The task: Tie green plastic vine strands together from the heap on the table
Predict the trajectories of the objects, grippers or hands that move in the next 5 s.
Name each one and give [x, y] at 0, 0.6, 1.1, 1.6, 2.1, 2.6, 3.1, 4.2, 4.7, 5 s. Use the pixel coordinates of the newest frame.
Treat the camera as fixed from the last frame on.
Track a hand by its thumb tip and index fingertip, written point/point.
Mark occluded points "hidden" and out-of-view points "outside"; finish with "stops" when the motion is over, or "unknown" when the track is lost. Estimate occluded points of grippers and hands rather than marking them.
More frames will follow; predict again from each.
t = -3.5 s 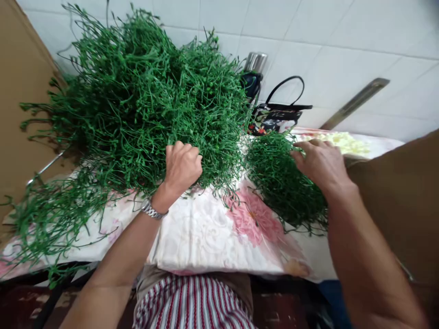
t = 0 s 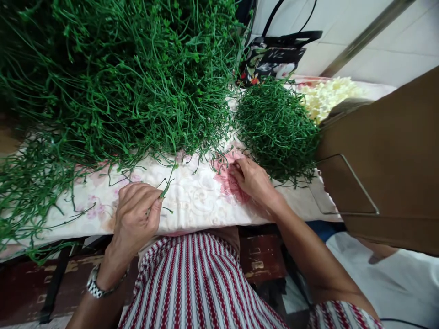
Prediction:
green plastic vine strand: [167, 186] [174, 189] [172, 189] [170, 189] [193, 198] [186, 195] [182, 195] [151, 218] hidden hidden
left hand: [157, 199]/[164, 196] [164, 200]/[170, 200] [162, 200]/[168, 199] [160, 201]/[166, 199] [173, 210]/[186, 209] [164, 193]/[174, 189] [133, 197]/[138, 189] [142, 187]/[145, 188] unknown
right hand: [235, 167]/[236, 166] [289, 98]/[297, 86] [222, 151]/[215, 148] [227, 159]/[224, 161] [213, 167]/[209, 167] [208, 181]/[205, 186] [214, 186]/[211, 188] [177, 196]/[165, 187] [193, 181]/[191, 181] unknown

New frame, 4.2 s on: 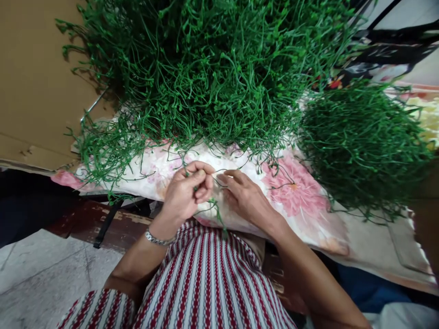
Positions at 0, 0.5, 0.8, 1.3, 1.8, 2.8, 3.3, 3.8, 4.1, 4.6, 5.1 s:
short green vine piece: [202, 211] [202, 211] [202, 211] [199, 207] [198, 166] hidden hidden hidden hidden hidden hidden
tangled clump of green vine strands: hidden hidden hidden hidden hidden [266, 111] [277, 129] [234, 164] [226, 166] [226, 162] [235, 164]
branched green plastic vine sprig: hidden hidden hidden hidden hidden hidden hidden hidden hidden [262, 172] [332, 156]
right hand: [225, 189]/[215, 178] [247, 179]/[243, 180] unknown

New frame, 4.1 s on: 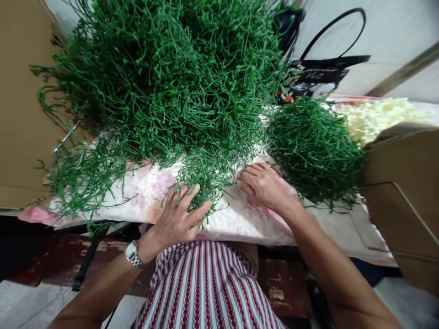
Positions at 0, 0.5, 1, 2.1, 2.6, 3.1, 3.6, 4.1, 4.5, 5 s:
tangled clump of green vine strands: [204, 178] [206, 174] [215, 175] [215, 170] [205, 176] stops
branched green plastic vine sprig: hidden [237, 180] [286, 161] [324, 189] [269, 207] [261, 203] [249, 207] [242, 219] [236, 224] [231, 223]
left hand: [194, 213]/[209, 202] [191, 195]/[196, 187] [166, 176]/[174, 168] [195, 191]/[201, 189] [260, 206]/[265, 216] [246, 204]/[251, 208] [227, 209]/[235, 210] [239, 200]/[243, 193] [242, 202]/[243, 198] [238, 202]/[232, 208]
right hand: [242, 178]/[245, 183] [241, 187]/[241, 191] [303, 172]/[298, 179] [367, 198]/[356, 197] [285, 236]/[285, 234] [301, 231]/[303, 222] [267, 204]/[261, 201] [255, 212]/[250, 213] [249, 212]/[239, 214] [241, 214]/[235, 216]

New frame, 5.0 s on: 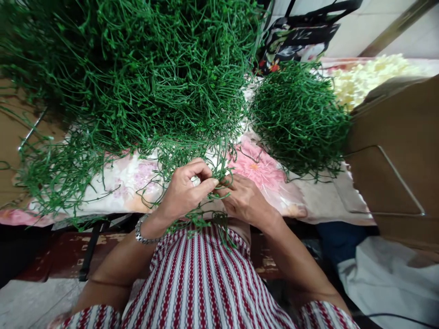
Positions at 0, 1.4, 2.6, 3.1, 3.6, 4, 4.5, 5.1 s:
branched green plastic vine sprig: [211, 201] [209, 209] [207, 214] [207, 218] [204, 208] [203, 204] [203, 206] [204, 215]
left hand: [216, 179]/[209, 185] [213, 188]/[215, 191] [215, 190]/[213, 197] [204, 200]/[203, 211] [213, 183]/[212, 188] [211, 171]/[211, 177] [210, 188]/[210, 189] [215, 202]/[203, 204]
right hand: [223, 191]/[217, 194] [220, 195]/[216, 183] [214, 203]/[205, 180] [221, 194]/[223, 204] [235, 175]/[228, 177] [213, 188]/[214, 187] [216, 189]/[215, 186] [215, 200]/[219, 206]

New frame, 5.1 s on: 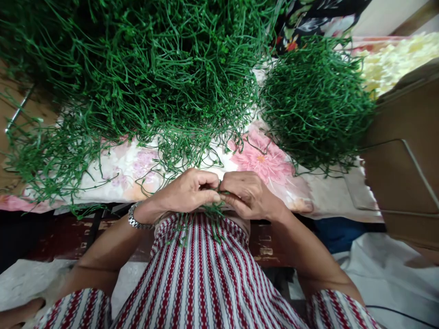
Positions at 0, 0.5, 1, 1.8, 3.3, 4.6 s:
branched green plastic vine sprig: [209, 208] [207, 198] [205, 197] [208, 200] [205, 203] [206, 198]
left hand: [221, 195]/[207, 196] [222, 174]/[214, 178] [222, 171]/[216, 173] [217, 172]/[215, 176] [218, 182]/[219, 179] [217, 171]/[212, 178]
right hand: [221, 193]/[225, 199] [234, 170]/[234, 173] [237, 166]/[235, 166] [219, 178]/[222, 182] [220, 179]/[222, 185] [218, 165]/[216, 166]

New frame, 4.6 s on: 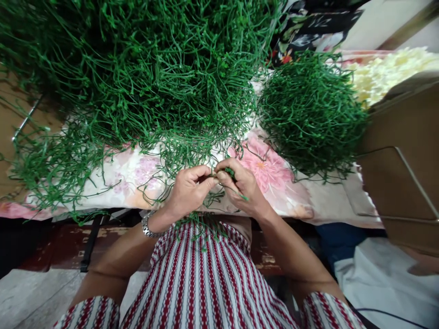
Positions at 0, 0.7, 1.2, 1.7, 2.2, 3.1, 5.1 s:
branched green plastic vine sprig: [208, 206] [204, 204] [202, 206] [211, 204] [216, 189] [218, 193] [207, 184]
left hand: [218, 178]/[213, 186] [211, 169]/[206, 170] [216, 166]/[215, 170] [211, 185]/[211, 181] [215, 165]/[213, 165] [224, 170]/[222, 175] [210, 145]/[206, 146]
right hand: [219, 173]/[217, 174] [256, 160]/[248, 167] [204, 192]/[203, 187] [216, 185]/[218, 186] [280, 163]/[300, 136] [230, 173]/[228, 175] [335, 60]/[349, 32]

